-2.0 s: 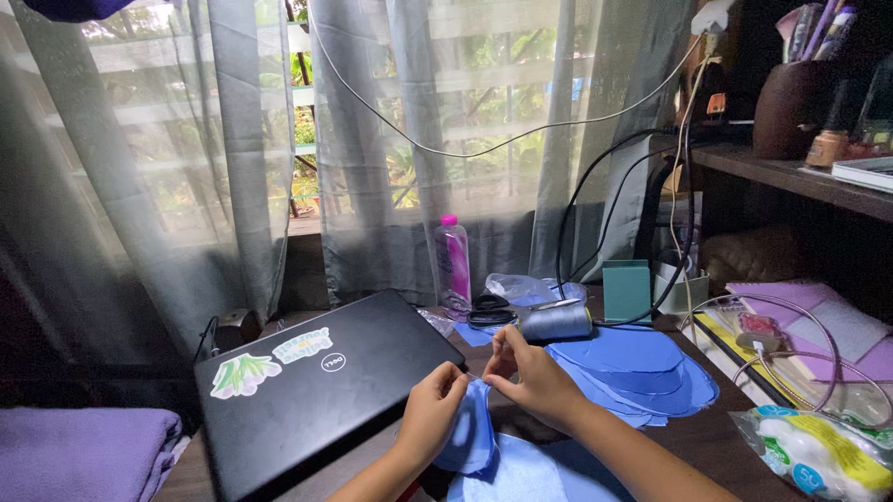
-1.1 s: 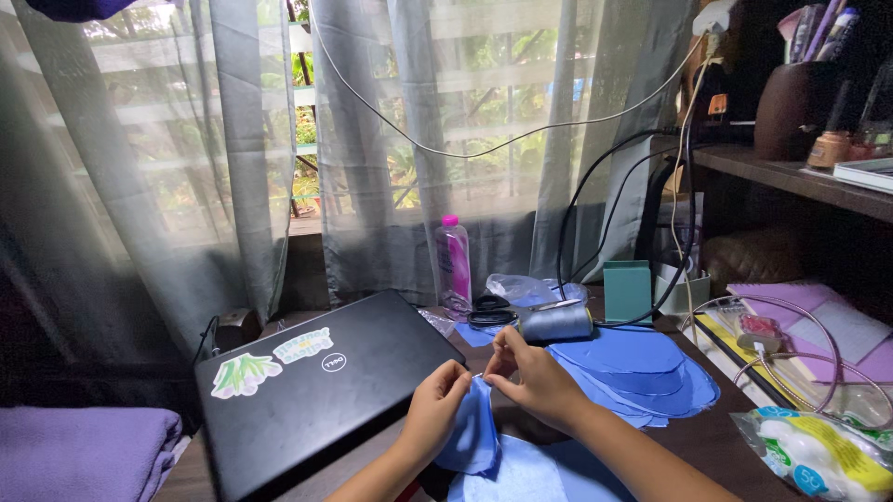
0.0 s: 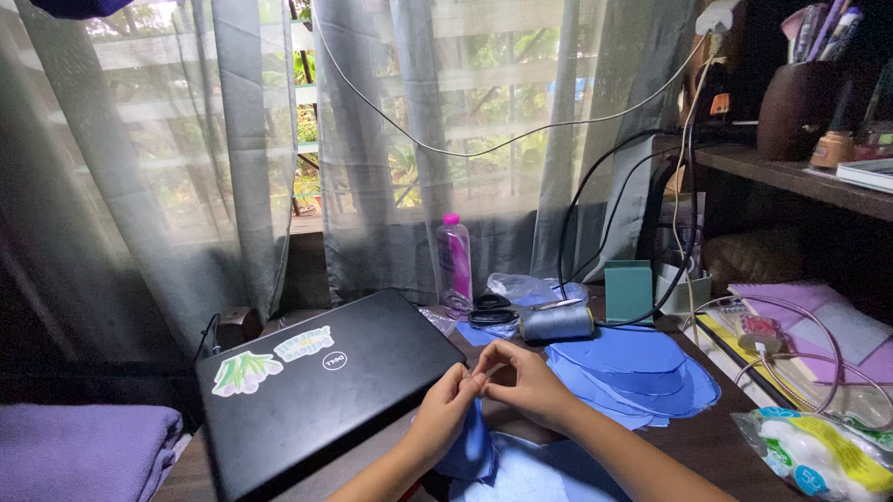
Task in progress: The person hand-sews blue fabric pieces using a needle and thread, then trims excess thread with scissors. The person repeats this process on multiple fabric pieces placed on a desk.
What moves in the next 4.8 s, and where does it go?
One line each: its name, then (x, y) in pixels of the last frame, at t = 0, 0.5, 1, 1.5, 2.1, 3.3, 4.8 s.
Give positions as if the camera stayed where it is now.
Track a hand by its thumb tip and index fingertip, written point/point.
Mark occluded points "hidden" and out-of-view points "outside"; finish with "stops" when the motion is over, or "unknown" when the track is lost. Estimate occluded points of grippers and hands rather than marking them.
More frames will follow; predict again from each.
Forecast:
stitched blue fabric petal: (472, 441) (465, 438) (465, 418) (467, 418) (465, 421) (476, 429) (480, 418)
sewing needle with thread: (474, 375) (462, 379) (416, 331) (354, 310) (367, 314) hidden hidden
left hand: (480, 378)/(471, 396) (451, 362)/(466, 370) (405, 328)/(433, 348) (364, 303)/(403, 313) (383, 305)/(430, 314) (476, 382)/(473, 375) (488, 397)/(480, 400)
right hand: (479, 389)/(482, 372) (479, 402)/(481, 387) (504, 393)/(497, 383) (508, 400)/(506, 387) (481, 405)/(465, 377) (508, 413)/(494, 387) (502, 398)/(501, 385)

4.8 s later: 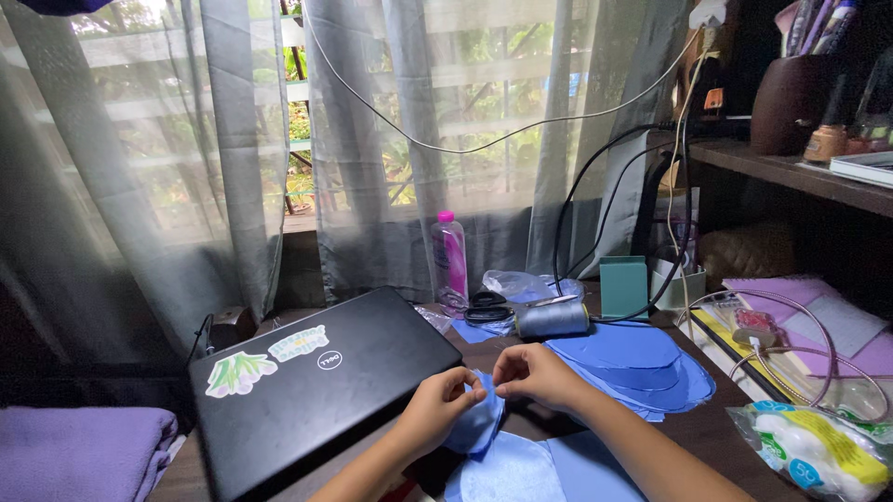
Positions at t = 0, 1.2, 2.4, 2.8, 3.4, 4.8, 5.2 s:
stitched blue fabric petal: (477, 416) (463, 427) (456, 433) (464, 430) (466, 436) (450, 440) (447, 431)
left hand: (485, 394)/(477, 398) (464, 367)/(462, 384) (446, 349)/(451, 369) (451, 353)/(462, 372) (455, 353)/(461, 370) (465, 373)/(453, 383) (456, 362)/(445, 373)
right hand: (499, 395)/(498, 383) (484, 399)/(472, 379) (479, 403)/(473, 398) (487, 396)/(474, 389) (477, 389)/(469, 387) (473, 390)/(467, 389) (478, 397)/(475, 398)

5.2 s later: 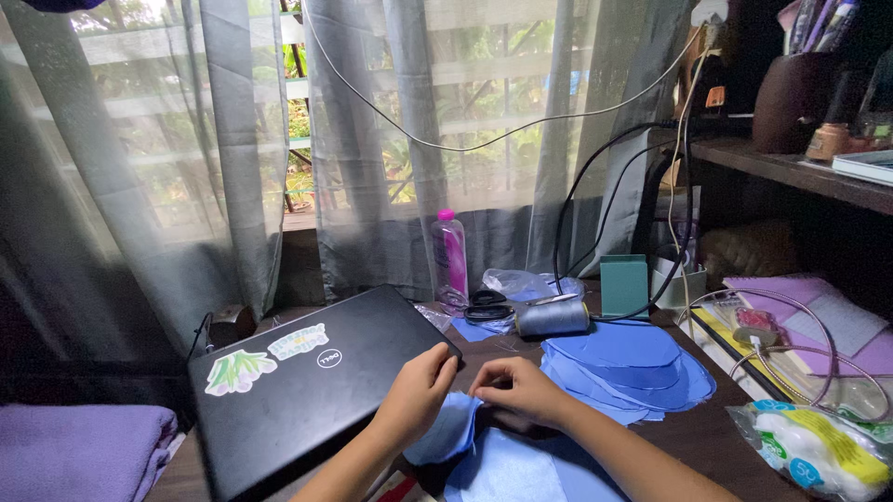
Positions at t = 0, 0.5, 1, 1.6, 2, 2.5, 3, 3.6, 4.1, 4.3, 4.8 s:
stitched blue fabric petal: (446, 430) (452, 427) (462, 417) (466, 419) (469, 419) (465, 418) (470, 420) (475, 405) (507, 385) (513, 383) (499, 391)
sewing needle with thread: hidden hidden hidden hidden hidden hidden hidden (429, 337) (374, 302) (360, 292) hidden
left hand: (456, 360)/(445, 371) (458, 362)/(445, 376) (456, 363)/(440, 376) (454, 364)/(443, 375) (461, 370)/(449, 378) (449, 359)/(436, 372) (452, 355)/(445, 366) (425, 338)/(427, 353) (366, 303)/(372, 313) (346, 294)/(359, 299) (448, 357)/(440, 358)
right hand: (478, 395)/(475, 396) (477, 400)/(469, 389) (487, 392)/(482, 383) (488, 394)/(478, 381) (491, 389)/(478, 378) (491, 394)/(472, 377) (484, 387)/(482, 385) (498, 374)/(501, 372) (529, 349)/(534, 350) (533, 347)/(539, 348) (523, 354)/(526, 351)

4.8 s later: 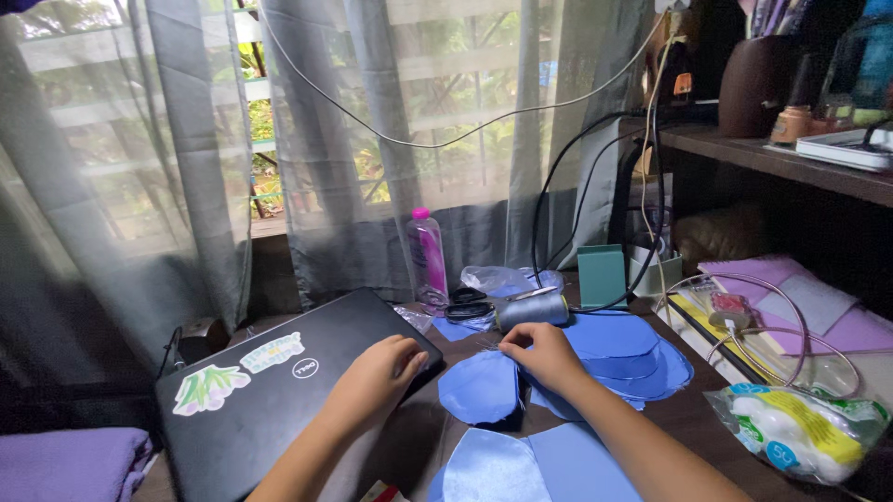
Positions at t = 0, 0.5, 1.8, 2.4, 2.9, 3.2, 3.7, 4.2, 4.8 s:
stitched blue fabric petal: (479, 388) (451, 384) (465, 370) (449, 426) (457, 411) (454, 403) (466, 397) (485, 391) (479, 396)
black-handled scissors: (477, 304) (453, 296) (402, 320) (418, 401) (433, 392) (423, 396) (426, 392) (405, 357) (427, 398)
left hand: (424, 358)/(417, 359) (430, 296)/(434, 288) (389, 328)/(386, 280) (405, 363)/(423, 377) (421, 380)/(420, 393) (439, 388)/(425, 405) (424, 417)/(423, 418) (391, 397)/(385, 371) (410, 431)/(405, 406)
right hand: (501, 349)/(504, 346) (476, 347)/(479, 344) (481, 329)/(484, 326) (462, 395)/(466, 390) (469, 382)/(472, 375) (462, 377)/(465, 371) (476, 348)/(481, 349) (499, 342)/(498, 343) (502, 346)/(500, 349)

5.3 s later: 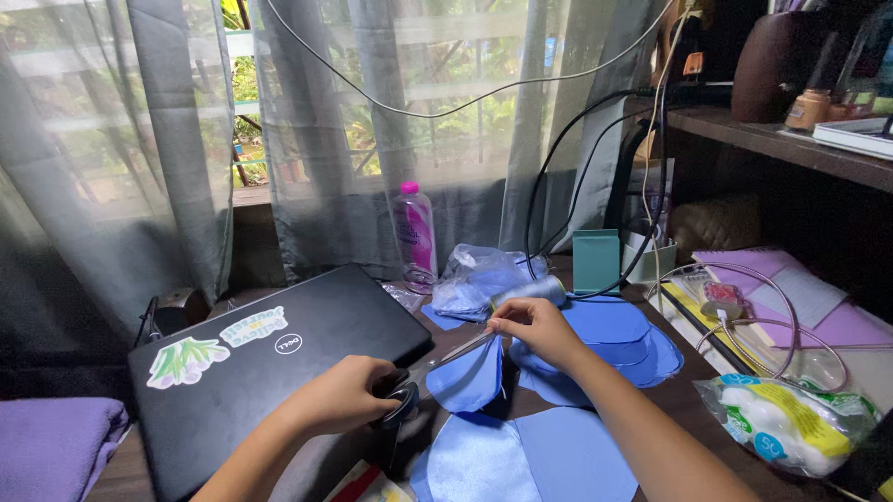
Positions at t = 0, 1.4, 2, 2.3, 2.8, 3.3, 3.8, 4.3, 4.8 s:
stitched blue fabric petal: (466, 374) (471, 382) (471, 382) (471, 382) (471, 382) (489, 378) (375, 286) (346, 321) (346, 321)
black-handled scissors: (413, 376) (424, 348) (437, 364) (426, 367) (417, 373) (409, 391) stops
shiny blue fabric petal: (480, 460) (480, 460) (480, 460) (480, 460) (480, 460) (480, 460) (480, 460) (494, 448) (463, 385)
left hand: (395, 405)/(394, 389) (407, 382)/(397, 346) (417, 398)/(418, 365) (400, 397)/(408, 368) (383, 404)/(390, 382) (467, 421)/(469, 405) (336, 307)/(341, 289) (477, 452)/(471, 383) (436, 361)/(431, 352)
right hand: (493, 325)/(491, 328) (557, 261)/(547, 263) (636, 206)/(629, 210) (636, 209)/(630, 210) (652, 206)/(647, 209) (659, 207)/(652, 208) (672, 200)/(668, 199) (634, 206)/(628, 209) (629, 208)/(624, 212)

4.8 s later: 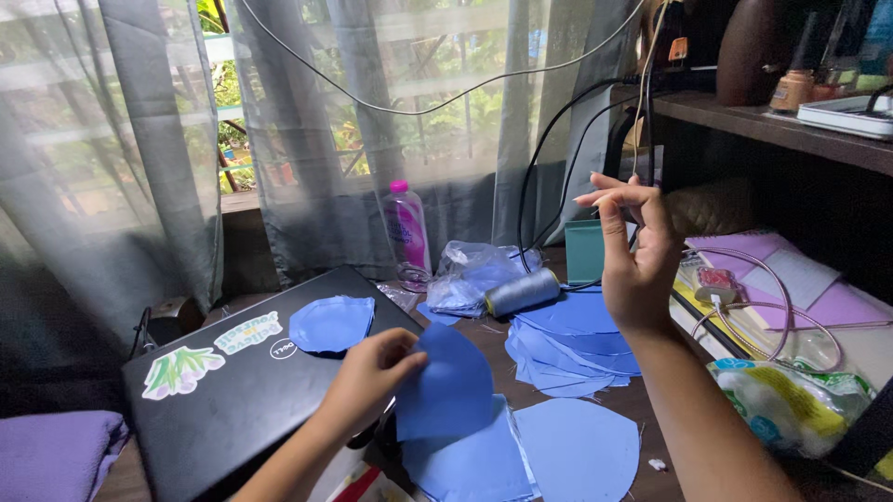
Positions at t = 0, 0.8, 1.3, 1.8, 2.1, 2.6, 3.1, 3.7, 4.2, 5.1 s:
shiny blue fabric petal: (446, 383) (489, 413) (485, 439) (485, 439) (485, 439) (485, 439) hidden hidden (481, 426) (479, 393)
matte blue fabric petal: (576, 449) (576, 449) (585, 446) (588, 453) (605, 474) (505, 379) (483, 448) (483, 429) (483, 412) (476, 382)
left hand: (426, 360)/(421, 351) (477, 372)/(479, 365) outside/(603, 480) (586, 487)/(613, 458) outside/(638, 482) (493, 363)/(492, 342) (498, 392)/(480, 383) (490, 400)/(485, 388) (466, 356)/(467, 371) (462, 348)/(463, 357)
right hand: (607, 199)/(602, 203) (611, 198)/(605, 205) (605, 202)/(603, 207) (602, 203)/(598, 209) (602, 202)/(598, 210) (603, 202)/(601, 208) (594, 205)/(591, 212) (583, 208)/(583, 211) stops

